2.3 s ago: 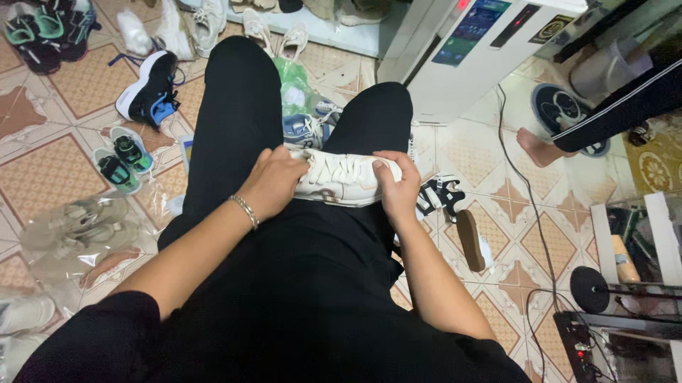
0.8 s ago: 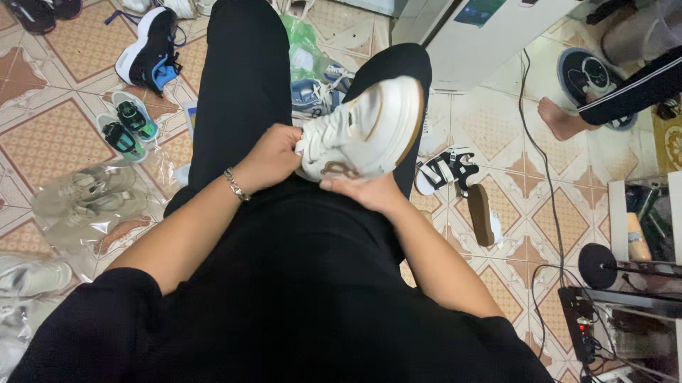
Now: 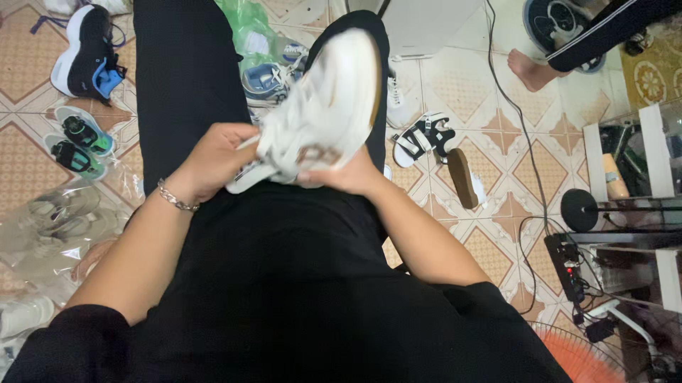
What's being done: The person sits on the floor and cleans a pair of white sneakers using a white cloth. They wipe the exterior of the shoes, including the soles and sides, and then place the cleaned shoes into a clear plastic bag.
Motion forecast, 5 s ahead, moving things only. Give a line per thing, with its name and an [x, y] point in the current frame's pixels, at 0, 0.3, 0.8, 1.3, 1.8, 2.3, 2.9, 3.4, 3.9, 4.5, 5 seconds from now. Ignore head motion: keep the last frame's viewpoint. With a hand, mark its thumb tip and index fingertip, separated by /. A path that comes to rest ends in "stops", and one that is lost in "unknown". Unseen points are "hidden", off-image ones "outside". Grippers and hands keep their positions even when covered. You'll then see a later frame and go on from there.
cream sneaker with brown logo and green-edged insole: [318, 112] [322, 115] [298, 127] [292, 107] [306, 98] [448, 116] [422, 223] stops
white sneaker with gum sole: [466, 179] [466, 179] [466, 179] [466, 179] [466, 179] [466, 179] [466, 179] [466, 179] [466, 171] [398, 156] [355, 177]
left hand: [276, 146]/[280, 145] [223, 126]/[286, 135] [271, 155]/[301, 139] [276, 117]/[298, 109] [280, 145]/[302, 128] [232, 140]/[260, 106] [274, 122]/[280, 104] [275, 125]/[288, 95] [336, 160]/[325, 98] stops
right hand: [292, 184]/[304, 137] [302, 180]/[308, 139] [299, 193]/[295, 157] [290, 183]/[299, 123] [283, 179]/[323, 103] [470, 121]/[453, 115] [440, 217]/[432, 220] [448, 193]/[450, 190] [464, 179]/[496, 175] [385, 176]/[403, 175] [355, 188]/[362, 192]

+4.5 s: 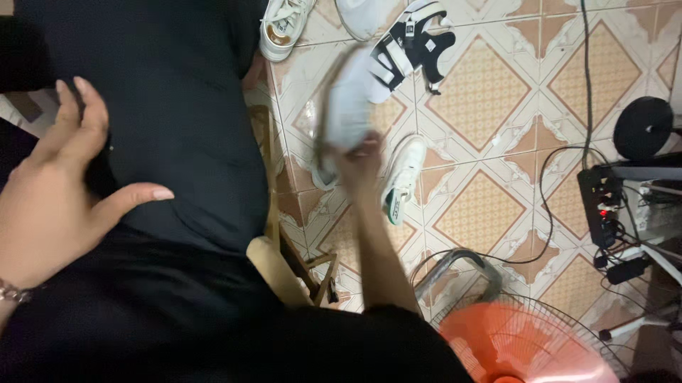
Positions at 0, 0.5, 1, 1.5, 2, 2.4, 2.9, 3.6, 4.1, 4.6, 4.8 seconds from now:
white sneaker with gum sole: [345, 106] [292, 141] [295, 138] outside outside outside outside hidden hidden hidden hidden
white sneaker with gum sole: [330, 144] [330, 141] [331, 131] outside outside outside outside outside outside outside outside
left hand: [166, 194]/[92, 82] [165, 199]/[84, 84] [147, 198]/[61, 89] outside outside outside outside outside outside outside outside
right hand: [321, 146]/[355, 136] [290, 161]/[307, 160] [317, 140]/[325, 120] [91, 190]/[20, 97] outside [12, 286]/outside [5, 318]/outside outside [10, 167]/[40, 172] [181, 171]/[189, 181] [81, 250]/[18, 259]

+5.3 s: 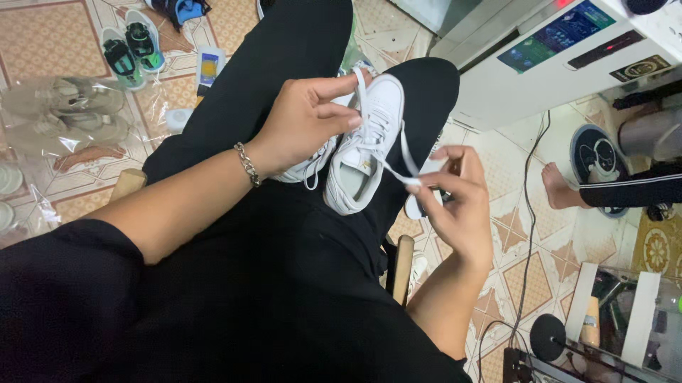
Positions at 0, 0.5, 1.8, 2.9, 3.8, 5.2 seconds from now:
white sneaker with gum sole: [311, 160] [311, 160] [311, 160] [311, 160] [279, 108] [318, 99]
white sneaker with gum sole: [364, 144] [366, 145] [365, 146] [366, 143] [363, 140] [368, 123]
left hand: [362, 125]/[369, 76] [372, 155]/[388, 109] [385, 141]/[385, 131] [346, 136]/[341, 125] [271, 127]/[286, 100] [299, 131]/[309, 110]
right hand: [410, 187]/[411, 184] [396, 138]/[399, 118] [385, 150]/[417, 136] [443, 144]/[439, 149] [371, 177]/[393, 122] [303, 192]/[307, 171]

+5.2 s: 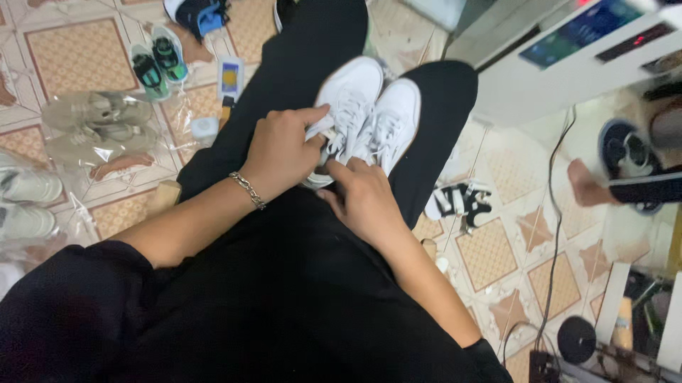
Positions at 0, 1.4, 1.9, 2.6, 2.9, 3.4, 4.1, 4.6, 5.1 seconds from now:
white sneaker with gum sole: [343, 112] outside [360, 40] [371, 26] [369, 16] outside [324, 171] [309, 163] [309, 163]
white sneaker with gum sole: [387, 128] outside [392, 34] [406, 19] [409, 12] outside [355, 112] [341, 98] [341, 98]
clear plastic bag: hidden hidden hidden hidden hidden outside outside [332, 74] [356, 128]
left hand: [319, 138]/[329, 117] [341, 37]/[333, 44] [335, 30]/[329, 15] [347, 32]/[336, 23] [367, 19]/[339, 16] outside outside [345, 206]/[359, 173] [329, 153]/[330, 128]
right hand: [324, 198]/[327, 177] [368, 9]/[376, 12] [353, 62]/[372, 70] [358, 51]/[381, 65] [359, 43]/[373, 55] [368, 23]/[386, 22] [361, 230]/[382, 208] [387, 97]/[377, 94] [385, 121]/[381, 134]

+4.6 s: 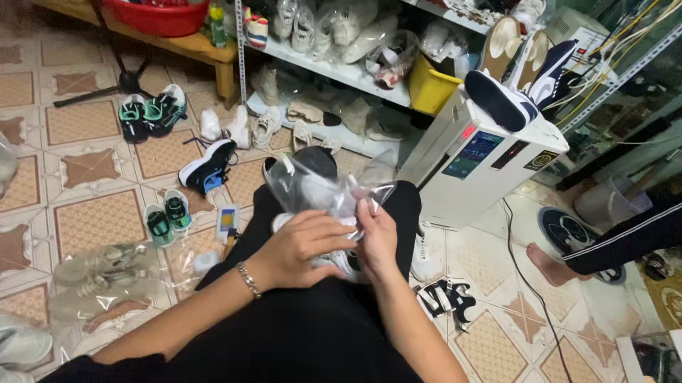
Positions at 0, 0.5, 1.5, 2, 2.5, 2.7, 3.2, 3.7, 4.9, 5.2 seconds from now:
white sneaker with gum sole: [325, 250] [325, 250] [325, 250] [325, 250] [325, 250] [325, 250] [325, 250] [325, 250] [376, 269] [405, 288]
white sneaker with gum sole: [330, 197] [330, 197] [330, 197] [330, 197] [330, 197] [330, 197] [330, 197] [330, 197] [375, 235] [377, 231]
clear plastic bag: [325, 191] [345, 225] [325, 218] [324, 213] [319, 206] [311, 211] [314, 200] [319, 188] [240, 189] [242, 207]
left hand: [348, 273]/[354, 246] [330, 240]/[329, 222] [319, 312]/[307, 264] [321, 263]/[333, 251] [290, 215]/[278, 215] [293, 224]/[305, 242] [287, 230]/[290, 181] [290, 230]/[308, 216] [199, 222]/[221, 177] [225, 238]/[257, 177]
right hand: [362, 203]/[355, 203] [364, 220]/[363, 230] [372, 224]/[391, 209] [377, 216]/[385, 216] [354, 237]/[371, 217] [343, 234]/[364, 206] [319, 264]/[326, 266] [345, 228]/[365, 196] [411, 288]/[419, 273] [488, 304]/[485, 308]

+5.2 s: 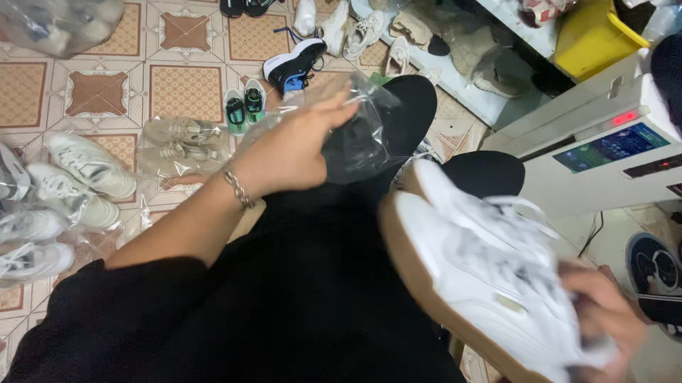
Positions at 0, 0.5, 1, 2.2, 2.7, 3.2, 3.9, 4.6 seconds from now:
white sneaker with gum sole: [485, 287] [379, 168] [399, 164] [431, 129] [404, 142] [379, 132] [238, 162] [161, 102]
white sneaker with gum sole: [485, 218] [427, 150] [435, 157] [468, 136] [437, 149] [424, 123] [279, 123] [216, 92]
clear plastic bag: [336, 133] [373, 139] [393, 132] [438, 157] [412, 158] [407, 165] [336, 146] [187, 74]
left hand: [310, 161]/[362, 103] [379, 229]/[460, 198] [395, 229]/[403, 219] [389, 283]/[459, 306] [385, 278]/[458, 296] [397, 280]/[454, 293] [342, 144]/[341, 146] [120, 28]/[114, 26]
right hand: [593, 356]/[569, 345] [416, 227]/[437, 239] [405, 197]/[429, 220] [409, 158]/[431, 173] [375, 194]/[399, 189] [385, 181]/[408, 160] [362, 156]/[337, 133] [429, 191]/[429, 144]

